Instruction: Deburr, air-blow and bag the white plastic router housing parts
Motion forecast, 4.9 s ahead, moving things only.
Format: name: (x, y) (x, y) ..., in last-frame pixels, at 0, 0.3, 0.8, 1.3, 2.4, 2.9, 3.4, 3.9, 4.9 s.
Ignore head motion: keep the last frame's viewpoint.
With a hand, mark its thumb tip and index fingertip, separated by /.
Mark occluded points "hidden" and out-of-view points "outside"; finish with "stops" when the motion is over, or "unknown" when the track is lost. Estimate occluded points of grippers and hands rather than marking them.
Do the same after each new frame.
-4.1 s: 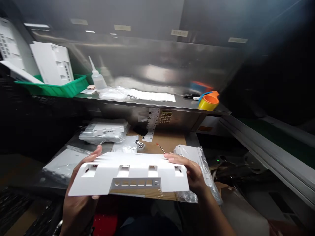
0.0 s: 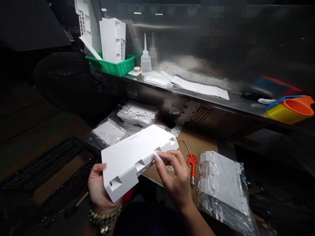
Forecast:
white plastic router housing: (137, 158) (138, 158) (140, 156) (140, 151) (144, 161) (138, 163) (146, 161) (136, 156) (127, 142)
small white deburring pad: (157, 155) (154, 157) (148, 161) (122, 183) (185, 150) (192, 149) (185, 150) (182, 161) (167, 135)
right hand: (159, 160)/(157, 156) (157, 162)/(155, 158) (151, 166)/(149, 163) (130, 188)/(125, 184) (186, 150)/(179, 147) (195, 149)/(191, 147) (186, 150)/(182, 151) (183, 163)/(178, 158) (167, 132)/(168, 133)

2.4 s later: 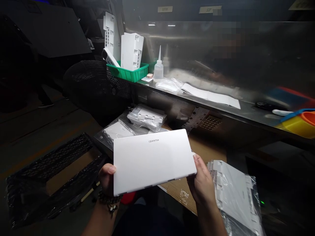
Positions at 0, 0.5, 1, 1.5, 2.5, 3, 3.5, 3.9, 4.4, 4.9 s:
white plastic router housing: (154, 161) (147, 163) (156, 162) (147, 156) (137, 142) (149, 145) (152, 149) (151, 148) (148, 151) (156, 151)
small white deburring pad: (194, 155) (202, 155) (193, 155) (189, 164) (173, 139) (139, 163) (136, 174) (183, 157) (188, 158) (141, 172)
left hand: (115, 166)/(131, 141) (132, 171)/(129, 161) (113, 148)/(129, 161) (113, 151)/(128, 140) (118, 146)/(125, 136) (142, 153)/(137, 131) (143, 158)/(138, 132) (129, 159)/(136, 134) (124, 161)/(126, 134) (144, 161)/(139, 134)
right hand: (194, 155)/(187, 152) (204, 154)/(199, 153) (195, 155)/(191, 156) (192, 166)/(187, 161) (175, 137)/(175, 138) (143, 167)/(139, 164) (145, 178)/(139, 173) (188, 160)/(187, 158) (191, 161)/(188, 159) (146, 177)/(141, 171)

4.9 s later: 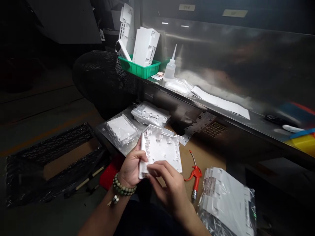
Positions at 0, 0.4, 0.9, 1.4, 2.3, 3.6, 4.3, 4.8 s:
white plastic router housing: (160, 151) (164, 154) (165, 154) (160, 163) (154, 168) (94, 169) (101, 178) (102, 186)
red air blow gun: (197, 174) (197, 174) (197, 174) (197, 174) (197, 174) hidden (150, 203) (151, 208)
small white deburring pad: (146, 171) (150, 179) (162, 174) (167, 141) (195, 150) (173, 165) stops
left hand: (149, 160)/(145, 131) (152, 166)/(152, 136) (150, 164)/(150, 135) (153, 173)/(150, 140) (136, 175)/(132, 145) (82, 182)/(84, 173) (97, 182)/(98, 181) (90, 189)/(91, 184)
right hand: (150, 176)/(146, 170) (154, 179)/(148, 181) (165, 176)/(160, 174) (172, 145)/(170, 140) (199, 152)/(195, 149) unknown

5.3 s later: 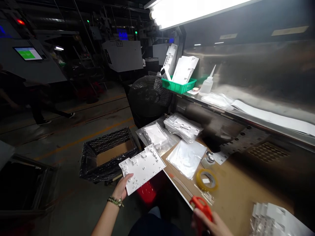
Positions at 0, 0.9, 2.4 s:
white plastic router housing: (143, 168) (213, 207) (239, 221)
red air blow gun: (207, 209) (241, 198) hidden
left hand: (134, 174)/(135, 170) (191, 168)/(192, 171) (181, 160)/(182, 159)

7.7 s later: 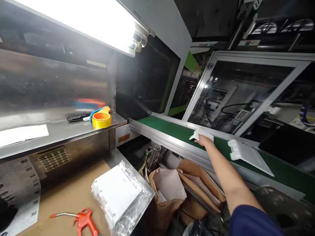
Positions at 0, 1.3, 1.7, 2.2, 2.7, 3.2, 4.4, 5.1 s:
right hand: (195, 134)/(198, 132) outside outside outside outside outside outside outside

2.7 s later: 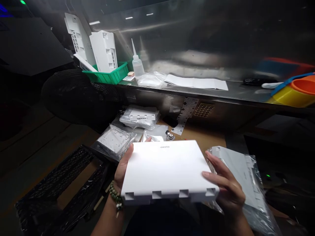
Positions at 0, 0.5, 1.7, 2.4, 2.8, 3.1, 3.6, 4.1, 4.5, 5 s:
white plastic router housing: (168, 170) (170, 163) (170, 164) (161, 166) (125, 165) (128, 159) (139, 155) (144, 154) (149, 154) (142, 151)
small white deburring pad: (181, 154) (181, 154) (181, 154) (175, 155) (173, 156) (164, 160) (130, 180) (130, 185) (133, 186) (197, 155)
left hand: (130, 143)/(151, 139) (123, 142)/(146, 134) (156, 168)/(157, 166) (122, 157)/(136, 149) (109, 165)/(110, 155) (109, 160)/(117, 152) (129, 154)/(138, 141) (138, 157)/(146, 141) (139, 158)/(151, 144) (120, 160)/(124, 144)
right hand: (209, 182)/(206, 174) (217, 182)/(207, 167) (212, 169)/(210, 159) (202, 185)/(195, 182) (169, 153)/(169, 149) (168, 151)/(168, 148) (133, 182)/(128, 178) (138, 187)/(128, 184) (141, 188)/(131, 184) (199, 159)/(197, 156)

